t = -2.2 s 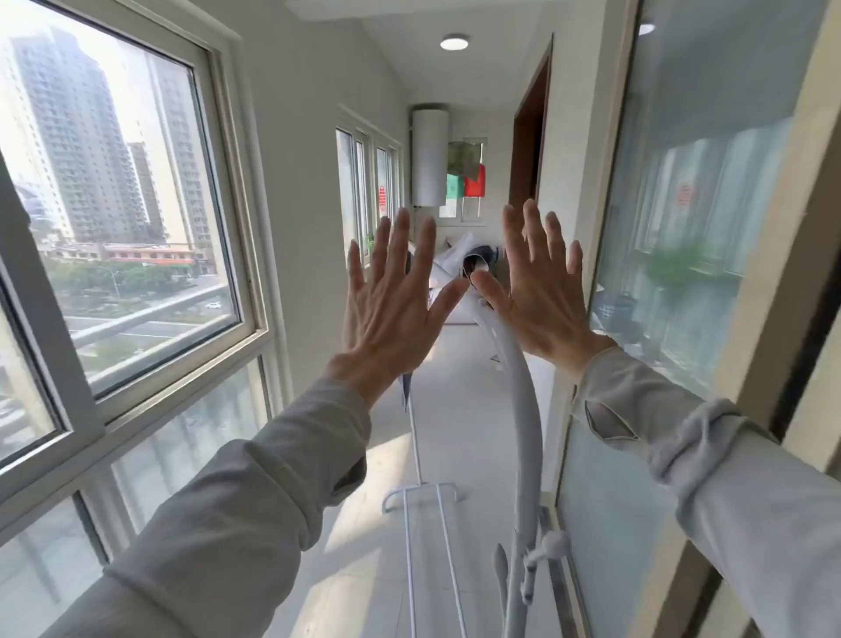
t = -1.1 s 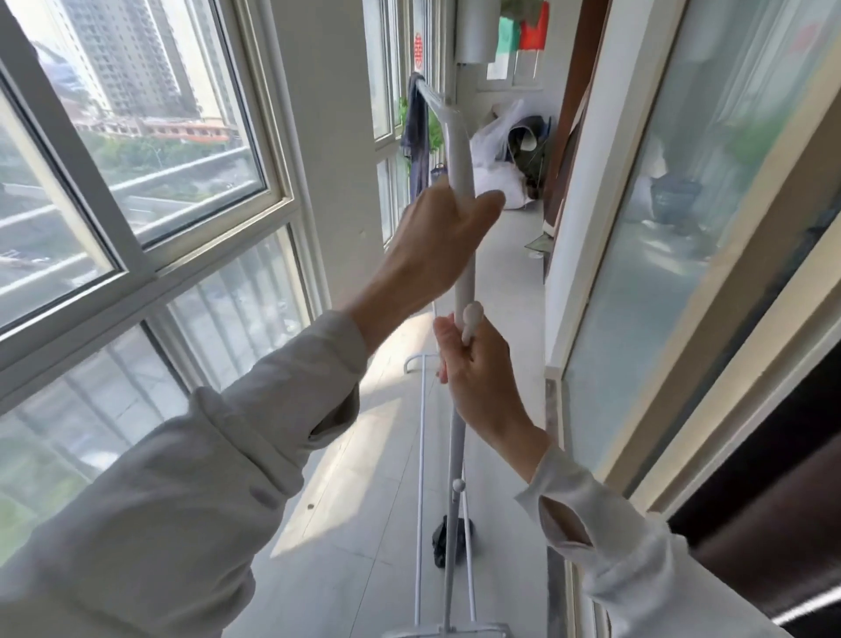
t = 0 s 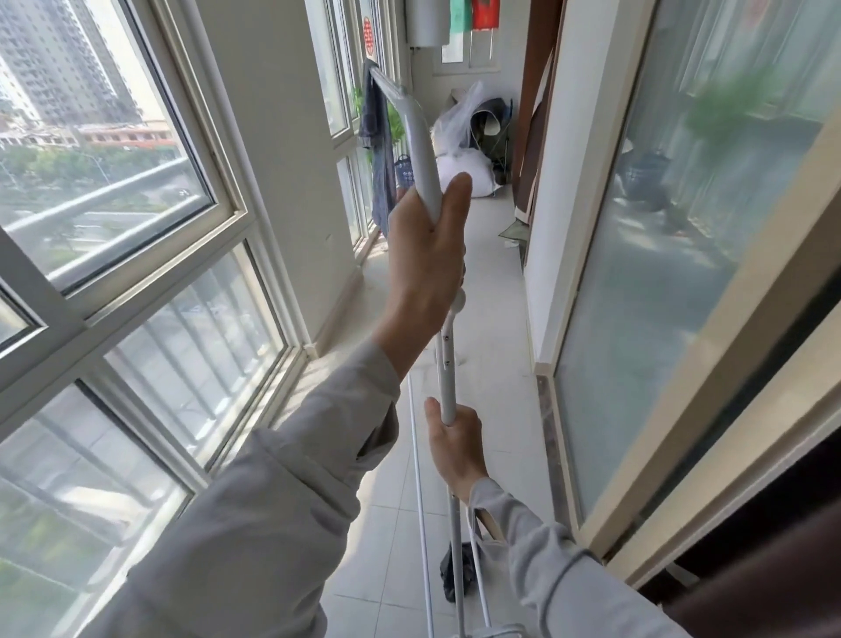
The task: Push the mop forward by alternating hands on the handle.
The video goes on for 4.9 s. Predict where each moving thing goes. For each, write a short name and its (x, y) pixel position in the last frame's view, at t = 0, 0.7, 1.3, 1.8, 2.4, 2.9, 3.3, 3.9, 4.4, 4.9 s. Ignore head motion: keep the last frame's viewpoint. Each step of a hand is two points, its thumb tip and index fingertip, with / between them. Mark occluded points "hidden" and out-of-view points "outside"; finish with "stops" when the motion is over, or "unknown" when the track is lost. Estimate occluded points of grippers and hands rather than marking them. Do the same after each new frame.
white metal clothes rack: (447, 358) (433, 328) (422, 292) (416, 273) (409, 253) (413, 255) (401, 237) (393, 220) (387, 214) (388, 196)
left hand: (457, 176)/(452, 220) (437, 177)/(443, 217) (425, 162)/(428, 187) (421, 153)/(429, 171) (413, 150)/(404, 166) (421, 151)/(414, 168) (405, 144)/(399, 156) (394, 138)/(389, 148) (389, 131)/(385, 137) (390, 124)/(384, 131)
right hand: (428, 398)/(433, 435) (422, 364)/(433, 395) (414, 334)/(421, 358) (411, 315)/(421, 337) (406, 298)/(413, 318) (412, 298)/(417, 316) (401, 284)/(406, 299) (394, 263)/(400, 279) (391, 253)/(394, 265) (391, 238)/(394, 249)

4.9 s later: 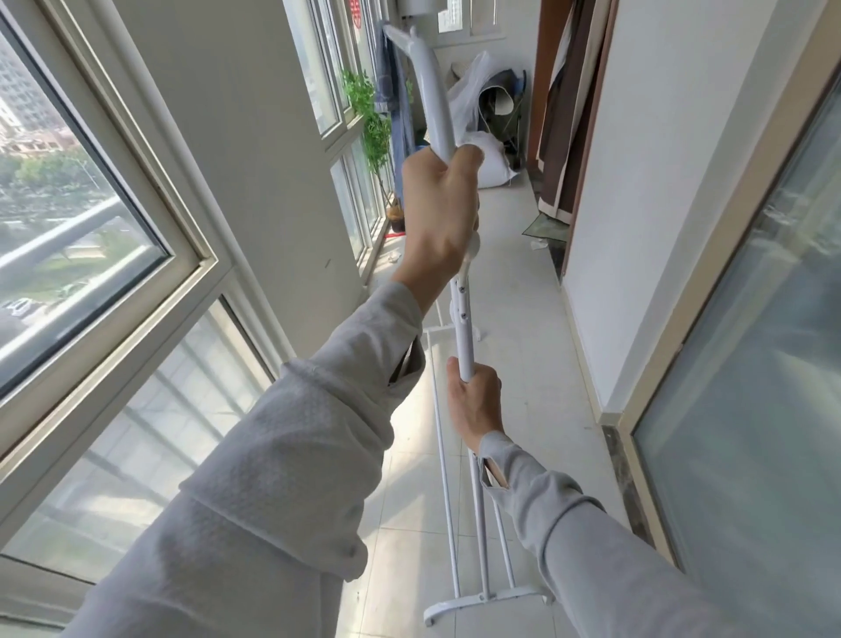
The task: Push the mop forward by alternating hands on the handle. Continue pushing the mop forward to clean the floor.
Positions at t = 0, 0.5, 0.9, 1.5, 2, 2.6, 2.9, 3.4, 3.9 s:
white metal clothes rack: (463, 320) (440, 283) (424, 261) (419, 232) (408, 215) (401, 198) (401, 190) (397, 179) (395, 168)
left hand: (468, 170)/(462, 192) (437, 146)/(434, 161) (420, 134)/(421, 145) (419, 118)/(409, 131) (404, 110)/(396, 120) (395, 99)/(397, 108) (399, 98)/(390, 107) (393, 92)/(385, 100) (392, 87)/(390, 92)
right hand: (452, 359)/(465, 391) (434, 324)/(444, 351) (423, 303)/(428, 324) (419, 277)/(424, 296) (410, 259)/(416, 275) (403, 237)/(409, 251) (405, 233)/(408, 247) (402, 221)/(404, 231) (399, 206)/(402, 215)

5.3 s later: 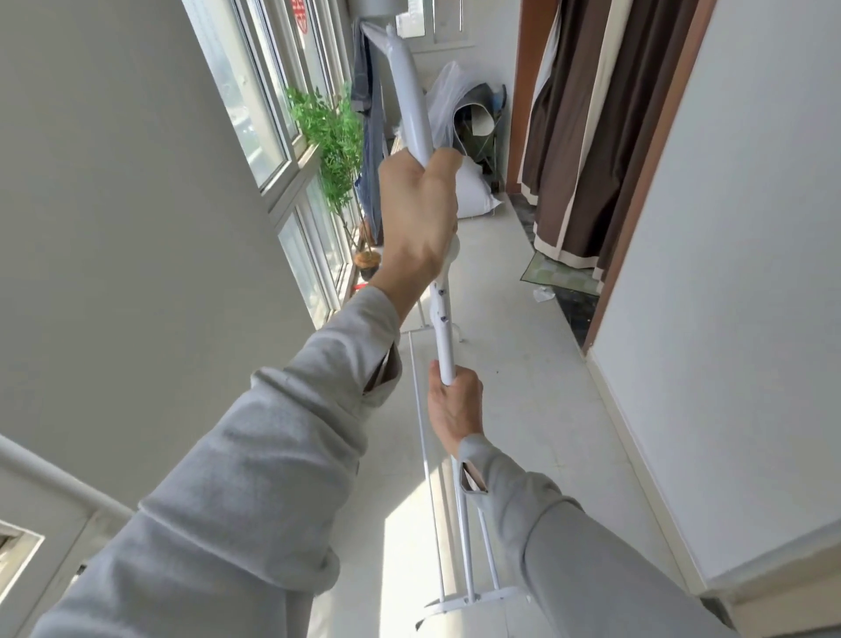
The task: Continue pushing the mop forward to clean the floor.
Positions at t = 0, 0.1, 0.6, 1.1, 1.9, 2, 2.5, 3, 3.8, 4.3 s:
white metal clothes rack: (443, 324) (439, 317) (428, 277) (408, 244) (406, 229) (398, 224) (362, 207) (373, 188) (395, 163) (394, 152)
left hand: (447, 174)/(450, 199) (442, 170)/(441, 190) (430, 145)/(425, 161) (406, 126)/(392, 135) (412, 118)/(399, 128) (404, 114)/(392, 125) (353, 106)/(339, 109) (367, 95)/(354, 98) (394, 80)/(383, 83) (392, 74)/(386, 75)
right hand: (435, 363)/(439, 396) (433, 358)/(444, 387) (424, 325)/(432, 346) (409, 289)/(414, 311) (407, 280)/(410, 298) (400, 277)/(403, 292) (367, 250)/(371, 266) (378, 230)/(381, 242) (397, 206)/(399, 214) (395, 191)/(397, 200)

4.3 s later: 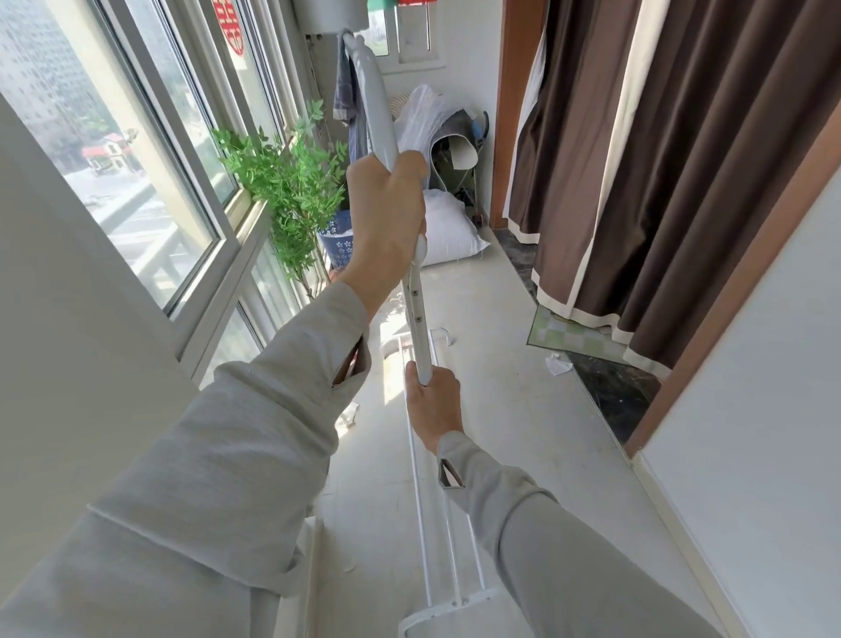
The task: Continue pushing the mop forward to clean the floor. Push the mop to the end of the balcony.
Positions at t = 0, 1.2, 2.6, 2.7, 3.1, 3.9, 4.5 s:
white metal clothes rack: (418, 322) (407, 243) (404, 194) (402, 191) (394, 180) (386, 161) (370, 153)
left hand: (415, 179)/(407, 188) (401, 129)/(396, 130) (396, 101)/(395, 103) (393, 98)/(392, 101) (387, 90)/(386, 94) (380, 86)/(378, 87) (362, 83)/(358, 84)
right hand: (410, 363)/(419, 394) (401, 288)/(410, 307) (399, 237)/(403, 248) (397, 233)/(403, 246) (391, 222)/(396, 231) (385, 205)/(389, 211) (371, 194)/(375, 200)

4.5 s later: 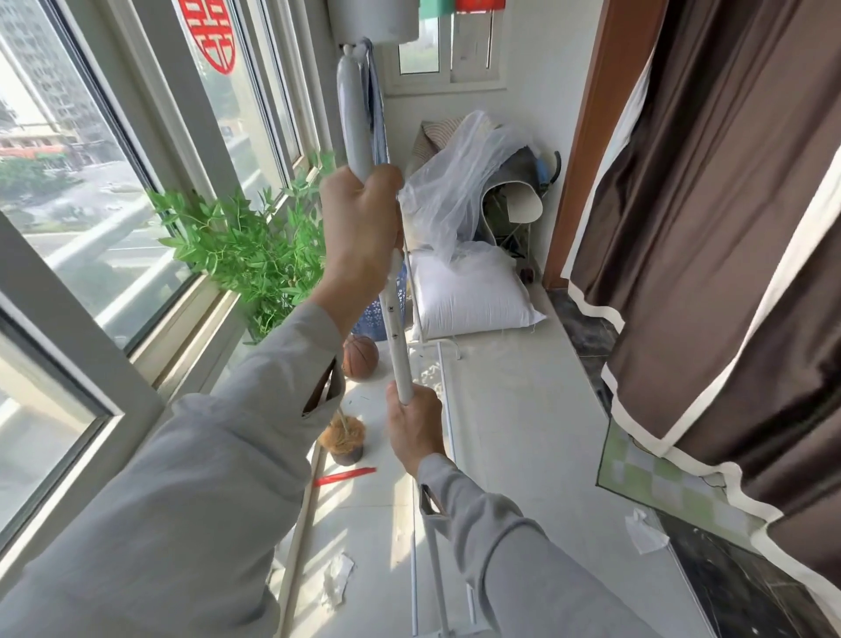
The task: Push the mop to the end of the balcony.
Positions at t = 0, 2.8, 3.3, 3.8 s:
white metal clothes rack: (396, 339) hidden (267, 351) (290, 347)

